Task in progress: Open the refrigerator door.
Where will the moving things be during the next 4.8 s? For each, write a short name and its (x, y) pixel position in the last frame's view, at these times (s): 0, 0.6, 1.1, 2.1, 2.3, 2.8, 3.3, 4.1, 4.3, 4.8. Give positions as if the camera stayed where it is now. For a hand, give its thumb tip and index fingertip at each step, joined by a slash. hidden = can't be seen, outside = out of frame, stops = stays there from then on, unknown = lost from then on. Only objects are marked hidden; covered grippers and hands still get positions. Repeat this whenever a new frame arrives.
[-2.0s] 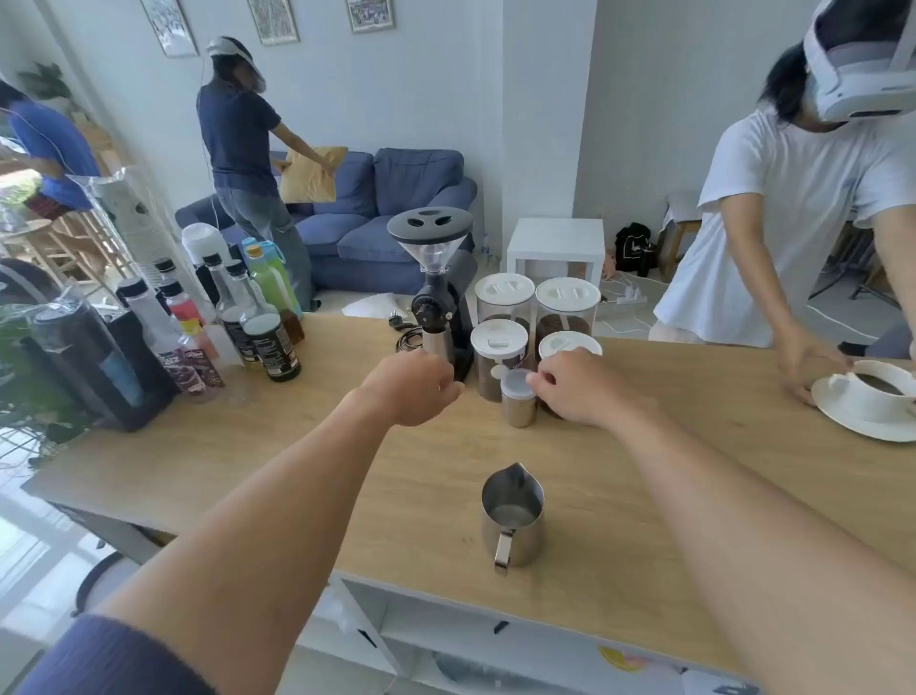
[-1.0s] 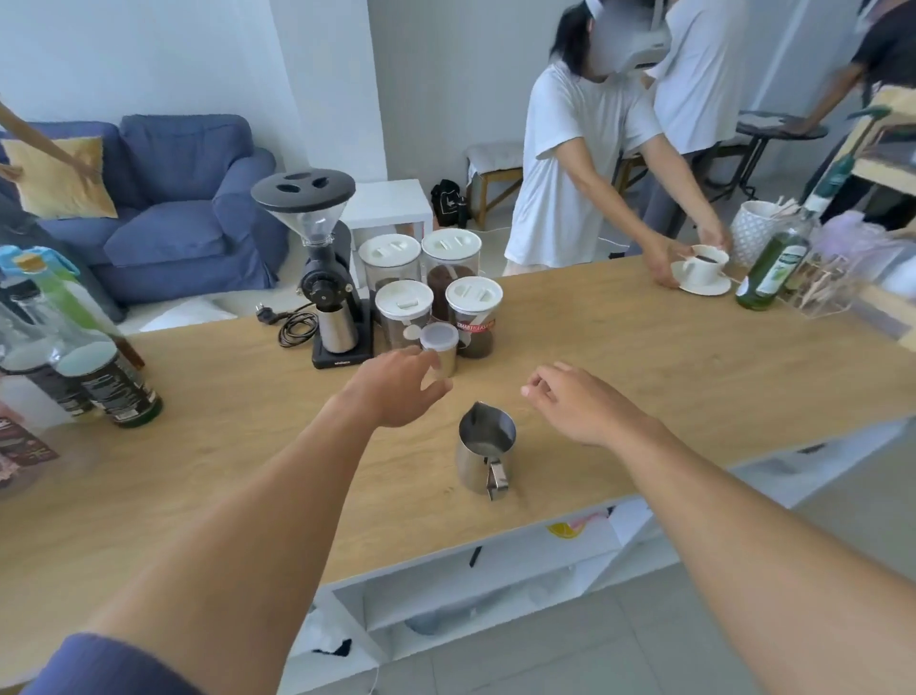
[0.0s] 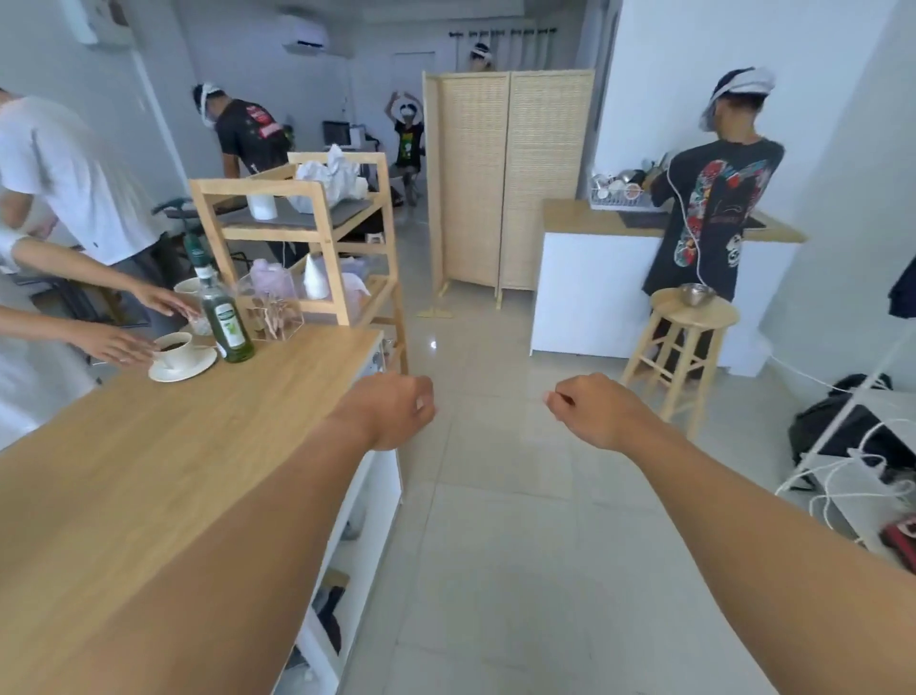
left hand: (430, 400)/(425, 404) (731, 380)/(714, 381) outside outside outside outside outside outside outside outside
right hand: (552, 392)/(575, 420) (876, 429)/(893, 458) outside outside outside outside outside outside outside outside

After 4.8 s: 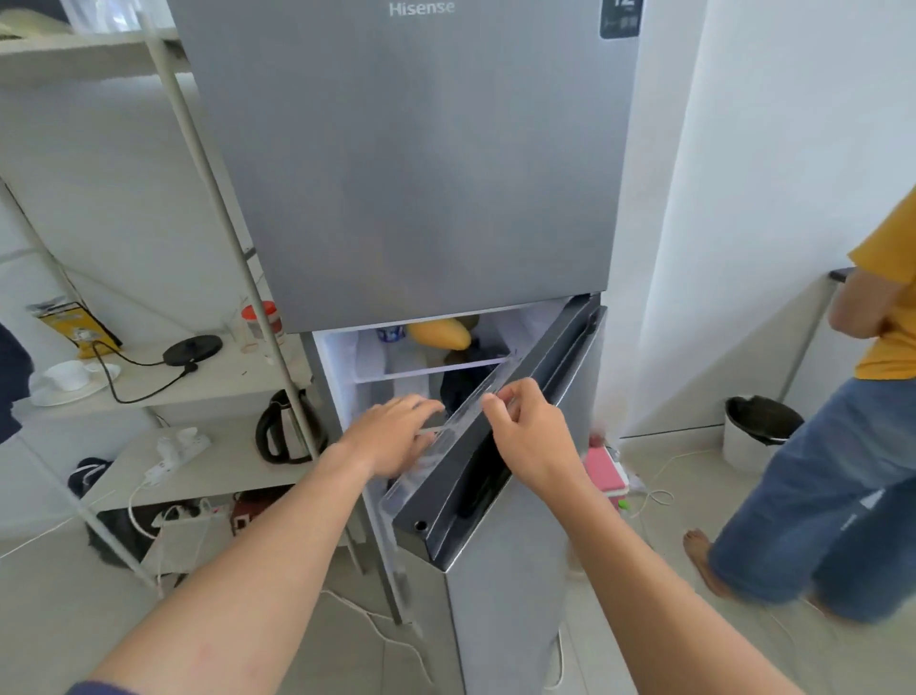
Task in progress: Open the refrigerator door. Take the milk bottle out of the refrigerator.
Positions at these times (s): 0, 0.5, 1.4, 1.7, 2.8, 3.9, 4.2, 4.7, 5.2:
grey lower refrigerator door: (508, 523) (633, 550) (716, 575) (716, 577) (734, 570) (748, 536) (767, 575) (772, 559) (762, 568)
white plastic milk bottle: hidden hidden (605, 652) (605, 652) (605, 652) (605, 652) (605, 652) (625, 665) (572, 610)
blue bottle cap: hidden hidden hidden hidden (604, 611) (604, 611) (604, 611) (604, 620) (550, 585)
left hand: (432, 431)/(441, 401) (532, 490)/(576, 498) (686, 542)/(686, 530) (692, 543)/(691, 528) (541, 636)/(542, 595) (570, 625)/(569, 616) (604, 639)/(599, 633) (608, 657)/(603, 653) (564, 606)/(563, 613)
right hand: (492, 395)/(496, 403) (649, 447)/(646, 414) (811, 461)/(811, 401) (816, 455)/(814, 402) (729, 405)/(721, 385) (606, 585)/(607, 583) stops

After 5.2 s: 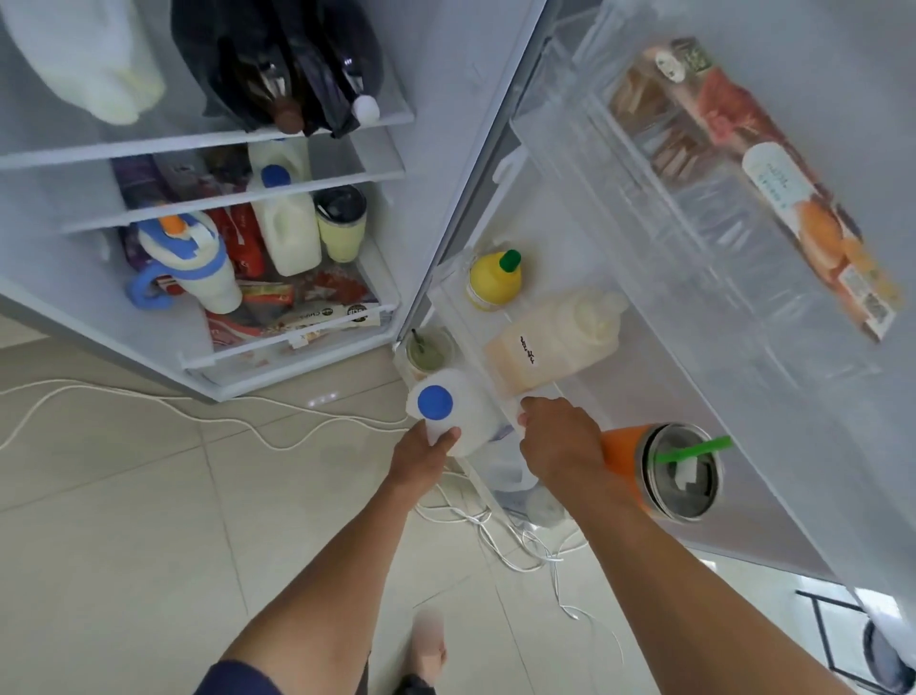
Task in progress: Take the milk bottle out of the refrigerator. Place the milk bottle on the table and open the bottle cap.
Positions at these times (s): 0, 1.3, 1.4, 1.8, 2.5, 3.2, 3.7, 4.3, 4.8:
grey lower refrigerator door: (673, 351) (906, 526) outside outside hidden (47, 317) (11, 159) (50, 373) (50, 373)
white plastic milk bottle: (455, 413) (628, 467) (702, 474) (682, 607) hidden hidden hidden hidden hidden
right hand: (540, 426)/(524, 414) outside outside outside unknown

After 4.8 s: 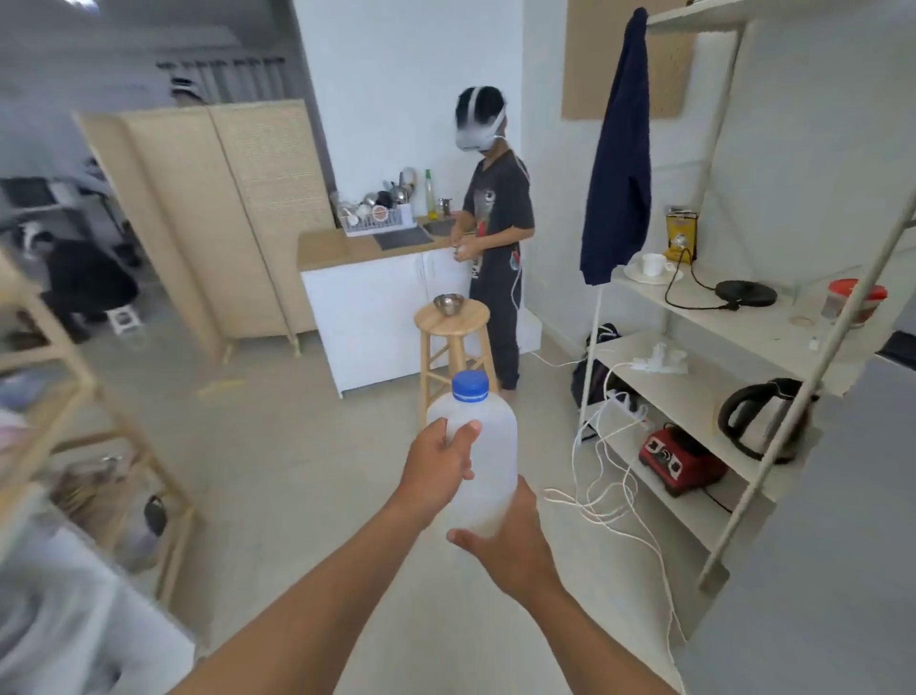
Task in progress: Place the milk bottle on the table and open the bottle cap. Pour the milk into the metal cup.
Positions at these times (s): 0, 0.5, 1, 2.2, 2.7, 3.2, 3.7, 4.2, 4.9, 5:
white plastic milk bottle: (474, 461) (114, 636) outside hidden hidden hidden hidden hidden hidden hidden
blue bottle cap: (469, 384) (76, 510) outside hidden hidden hidden outside outside stops
left hand: (470, 422)/(464, 451) (61, 578)/(57, 620) outside unknown
right hand: (448, 538)/(495, 475) outside/(162, 612) outside unknown

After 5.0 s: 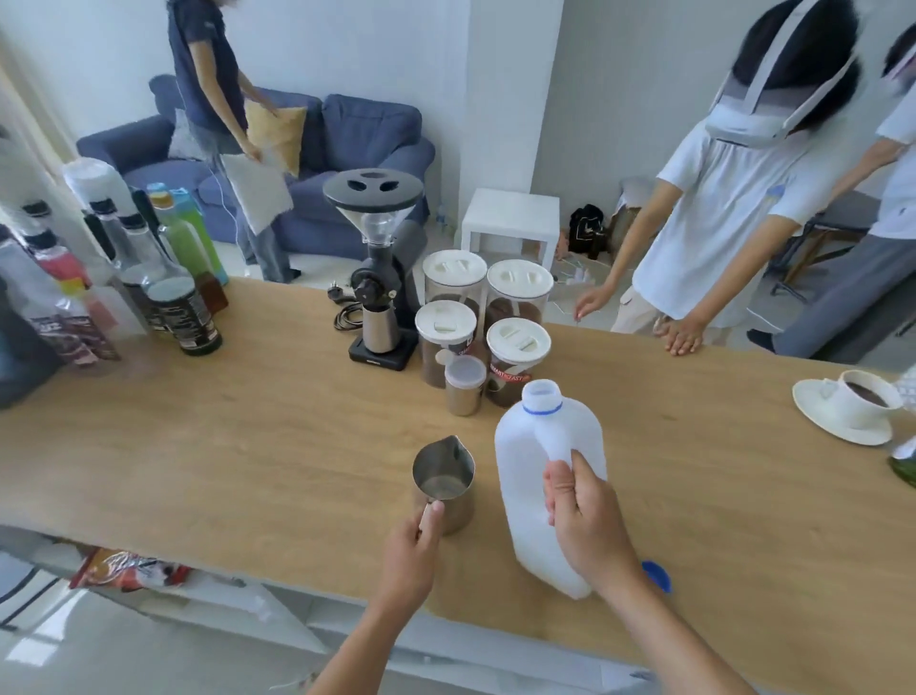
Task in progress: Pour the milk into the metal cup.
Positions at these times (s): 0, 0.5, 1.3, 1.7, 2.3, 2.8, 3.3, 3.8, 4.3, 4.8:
white plastic milk bottle: (552, 490) (537, 503) (547, 494) (555, 485) (558, 479) (561, 476) stops
metal cup with handle: (444, 483) (432, 466) (423, 468) stops
left hand: (436, 503)/(429, 544) (416, 478)/(393, 506) (412, 479)/(384, 510) stops
right hand: (561, 460)/(557, 490) (486, 449)/(532, 470) (463, 460)/(507, 472) (460, 456)/(506, 466) (457, 453)/(505, 460) (457, 451)/(502, 456) (455, 449)/(500, 453) stops

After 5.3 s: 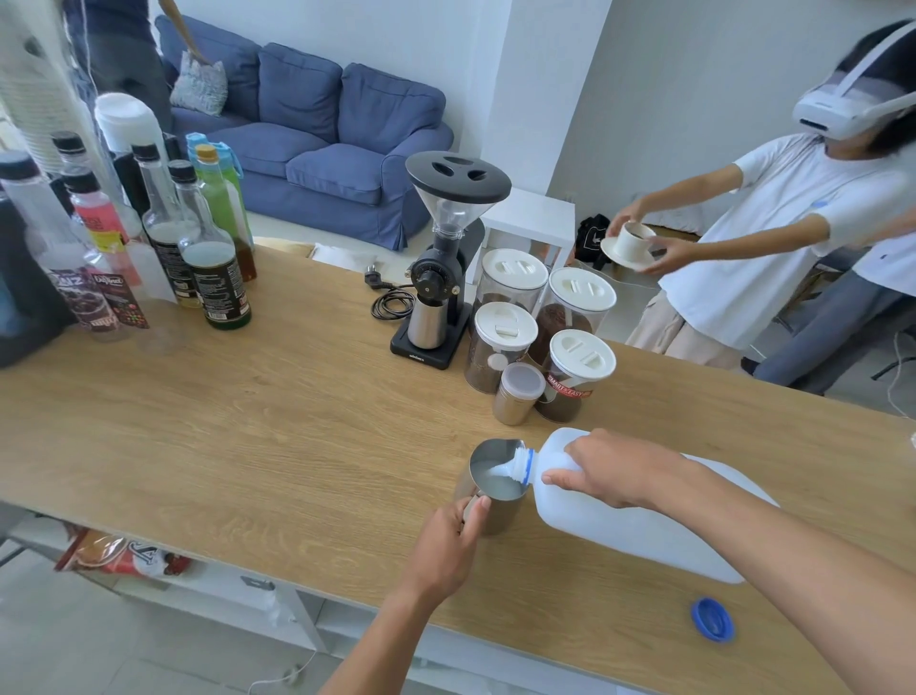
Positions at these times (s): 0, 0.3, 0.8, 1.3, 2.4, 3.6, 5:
white plastic milk bottle: (650, 503) (648, 503) (649, 504) (649, 503) (648, 504) (648, 502) (626, 472)
right hand: (546, 468)/(591, 477) (545, 467)/(591, 476) (545, 466)/(593, 475) (544, 466)/(589, 474) (545, 466)/(591, 478) (543, 466)/(588, 475) (667, 450)/(655, 492)

